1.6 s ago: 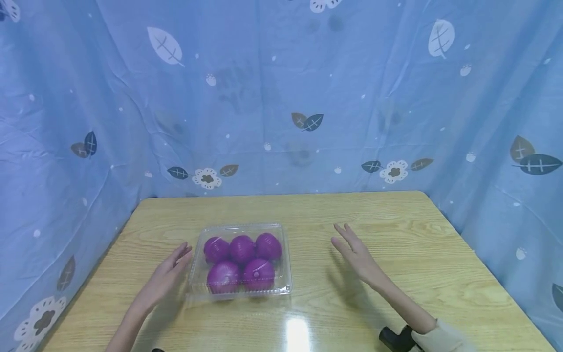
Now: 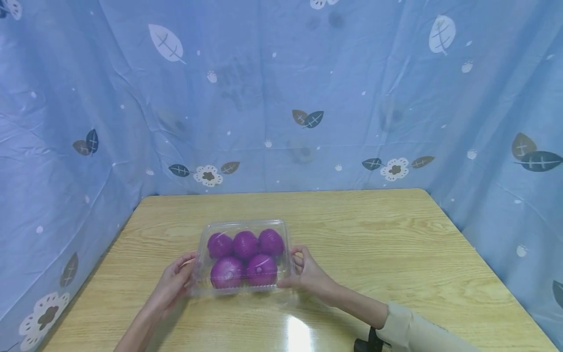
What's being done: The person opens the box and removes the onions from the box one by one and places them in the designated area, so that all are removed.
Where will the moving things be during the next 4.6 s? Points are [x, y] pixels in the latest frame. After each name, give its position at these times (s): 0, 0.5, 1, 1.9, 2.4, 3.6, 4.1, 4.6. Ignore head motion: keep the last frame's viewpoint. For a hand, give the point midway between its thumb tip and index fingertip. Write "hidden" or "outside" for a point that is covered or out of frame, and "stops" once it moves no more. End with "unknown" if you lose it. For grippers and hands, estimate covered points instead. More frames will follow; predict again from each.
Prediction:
purple onion: [261, 271] [262, 269] [264, 268] [267, 263] [268, 262] [268, 259] stops
left hand: [196, 259] [197, 260] [198, 267] [203, 280] [202, 279] [203, 268] stops
right hand: [285, 269] [286, 274] [288, 278] [293, 272] [292, 272] [296, 265] stops

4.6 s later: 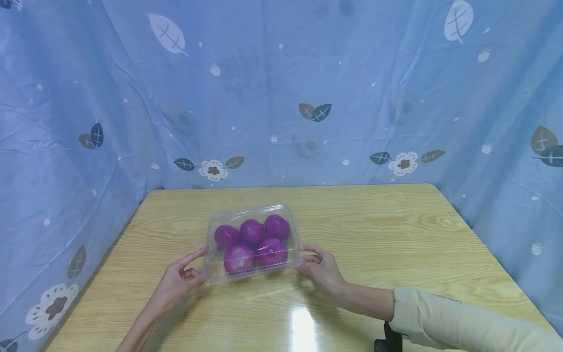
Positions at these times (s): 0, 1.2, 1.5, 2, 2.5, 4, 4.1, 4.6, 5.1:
clear plastic clamshell box: [253, 244] [252, 249] [254, 248] [253, 247] [247, 251] [241, 261] stops
purple onion: [277, 228] [264, 228] [264, 228] [264, 228] [264, 228] [264, 228] [264, 228] [264, 228] [263, 235]
purple onion: [272, 253] [262, 270] stops
purple onion: [252, 233] [241, 248] stops
left hand: [208, 264] [208, 264] [209, 266] [208, 265] [201, 270] [192, 283] stops
right hand: [300, 259] [299, 228] [298, 207] [289, 175] [283, 179] [281, 198] [280, 203] [276, 238] [264, 249]

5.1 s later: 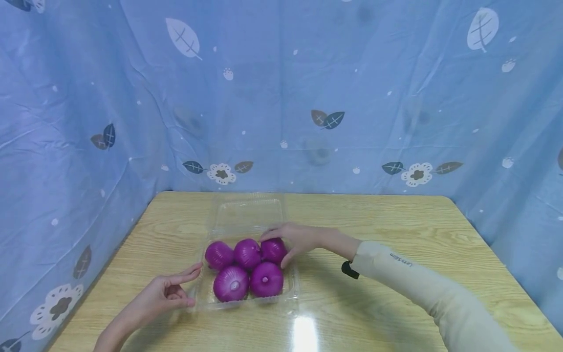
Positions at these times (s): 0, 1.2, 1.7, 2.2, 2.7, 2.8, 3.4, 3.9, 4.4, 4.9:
purple onion: [274, 250] [292, 272] [319, 315] [328, 288] [322, 253] [320, 243] [311, 213] [310, 209] stops
right hand: [270, 256] [290, 273] [320, 325] [328, 290] [321, 251] [320, 242] [311, 213] [311, 209] stops

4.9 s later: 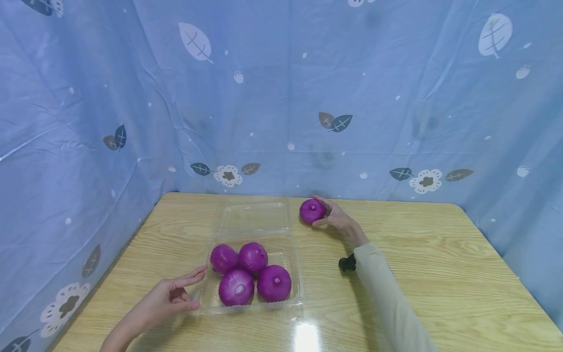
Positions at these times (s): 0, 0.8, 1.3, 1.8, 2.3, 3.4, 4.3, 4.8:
purple onion: [274, 284] [274, 284] [274, 284] [274, 284] [274, 284] [274, 283] [274, 273] [288, 272]
right hand: [315, 211] [320, 210] [333, 206] [343, 213] [312, 265] [274, 286] [270, 284] [278, 284]

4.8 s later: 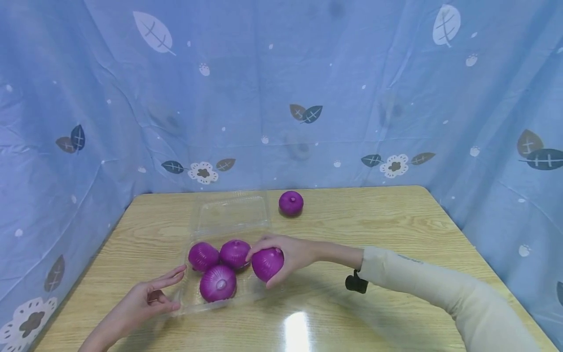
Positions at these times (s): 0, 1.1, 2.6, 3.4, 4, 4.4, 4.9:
purple onion: [267, 263] [315, 286] [332, 209] [325, 198] stops
right hand: [257, 276] [310, 290] [332, 210] [327, 197] [328, 196] [329, 196] [334, 196]

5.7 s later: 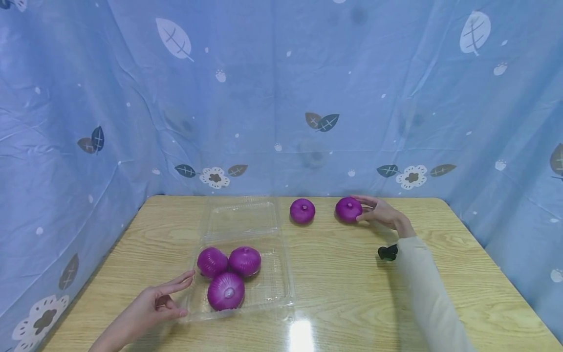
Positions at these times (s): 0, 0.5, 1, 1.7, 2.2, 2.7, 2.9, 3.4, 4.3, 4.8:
right hand: [358, 210] [359, 208] [364, 205] [355, 199] [323, 223] [293, 251] [280, 259] [255, 253] [243, 263] [244, 271]

